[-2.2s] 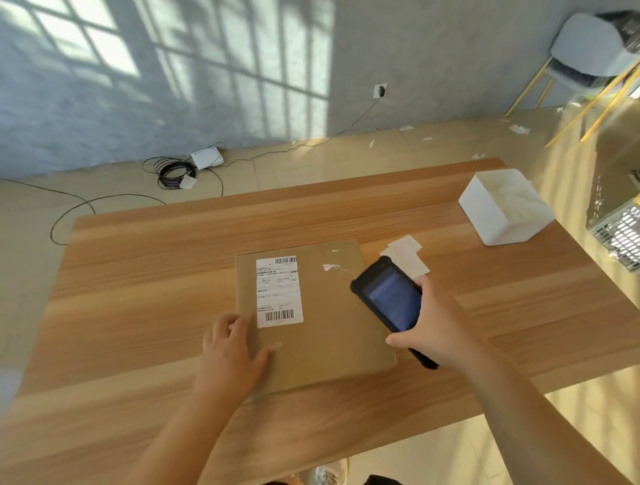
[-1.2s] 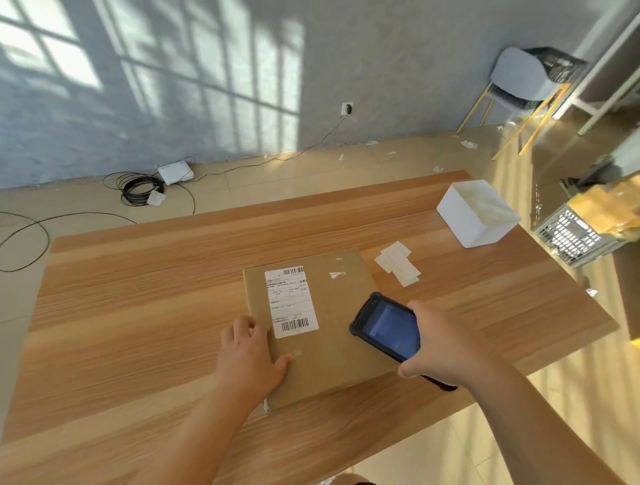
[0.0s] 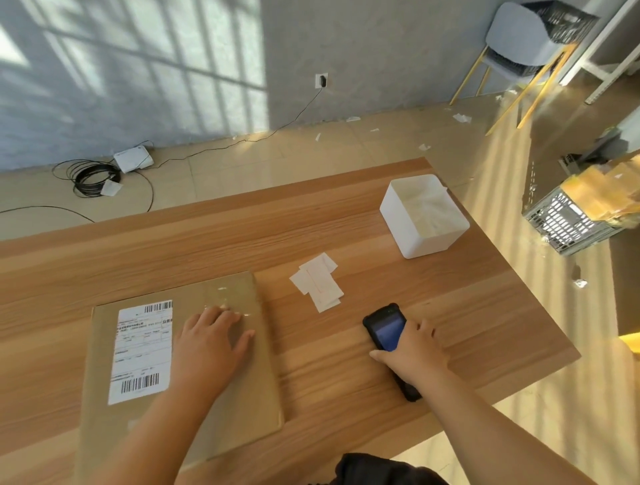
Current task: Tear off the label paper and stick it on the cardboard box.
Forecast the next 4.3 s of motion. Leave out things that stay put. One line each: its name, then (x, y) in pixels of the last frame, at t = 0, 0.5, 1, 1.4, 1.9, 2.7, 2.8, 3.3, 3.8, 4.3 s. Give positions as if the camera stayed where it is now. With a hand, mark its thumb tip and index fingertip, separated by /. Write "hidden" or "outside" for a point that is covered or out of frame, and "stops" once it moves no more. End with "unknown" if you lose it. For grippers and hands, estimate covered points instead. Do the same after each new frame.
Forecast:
white sticker label with red outline: (322, 283) (322, 283) (323, 278) (334, 272) (341, 296) (374, 292) (385, 281) (381, 278) (365, 273) (361, 279)
white paper label slip: hidden hidden hidden hidden (337, 311) (339, 323) (325, 311) (334, 291) (339, 290) (339, 290)
left hand: (251, 334)/(236, 327) (249, 329)/(238, 328) (249, 329)/(239, 329) (253, 330)/(239, 328) (268, 306)/(261, 284) (324, 298)/(336, 302) (313, 291)/(324, 301) (333, 280)/(331, 277) (323, 283)/(334, 285) (323, 287)/(335, 291)
right hand: (369, 348)/(409, 320) (330, 288)/(344, 279) (336, 288)/(340, 286) (351, 278)/(348, 277) (358, 280)/(345, 287) (391, 277)/(378, 280) (402, 273)/(391, 271) (397, 277)/(389, 270) (379, 272)/(371, 265) (375, 276)/(366, 271)

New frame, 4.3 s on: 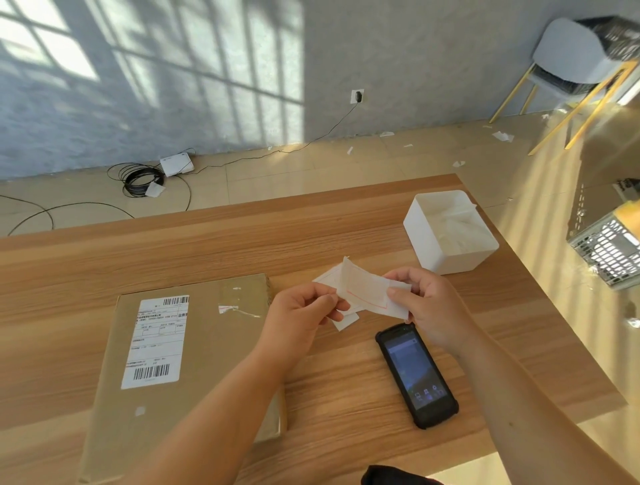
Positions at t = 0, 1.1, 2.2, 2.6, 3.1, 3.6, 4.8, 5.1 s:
white sticker label with red outline: (373, 291) (320, 366) (509, 264) (537, 255) (522, 241) (415, 268) (143, 424) (145, 418)
label backing paper: hidden hidden (411, 259) (459, 186) (457, 209) (457, 209) hidden hidden
left hand: (332, 296)/(344, 301) (304, 336)/(308, 350) (405, 250)/(401, 250) (459, 193)/(464, 194) (488, 229)/(481, 234) (399, 280)/(403, 274) (106, 429)/(82, 428) (111, 425)/(90, 420)
right hand: (388, 290)/(378, 283) (305, 338)/(303, 338) (529, 266)/(520, 269) (556, 254)/(550, 257) (533, 254)/(533, 249) (433, 311)/(432, 273) (181, 408)/(188, 424) (182, 399)/(189, 414)

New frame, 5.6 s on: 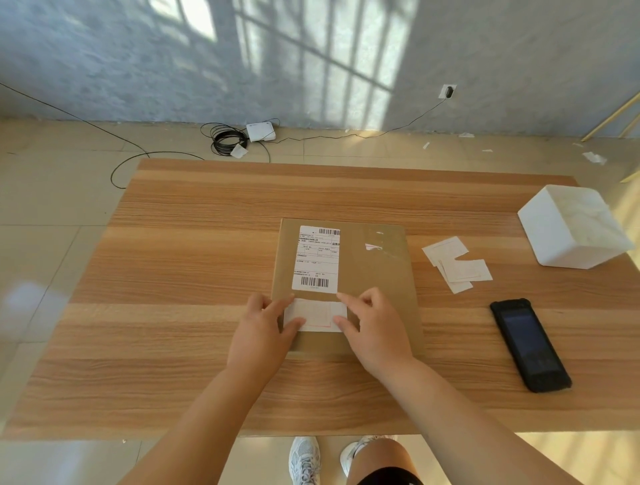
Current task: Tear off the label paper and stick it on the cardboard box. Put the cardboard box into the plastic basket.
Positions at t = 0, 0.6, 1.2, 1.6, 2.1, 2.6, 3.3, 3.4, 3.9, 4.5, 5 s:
cardboard box with shipping label: (346, 285) (342, 287) (342, 300) (176, 348) outside outside hidden hidden outside outside outside
white sticker label with red outline: (315, 316) (315, 315) (318, 317) (149, 399) outside outside hidden hidden outside outside outside
left hand: (299, 314)/(289, 290) (279, 304)/(267, 287) (280, 320)/(275, 318) (71, 453)/(72, 428) outside unknown
right hand: (336, 314)/(337, 291) (393, 306)/(407, 286) (406, 294)/(408, 303) (258, 309)/(270, 301) outside outside outside outside outside outside outside

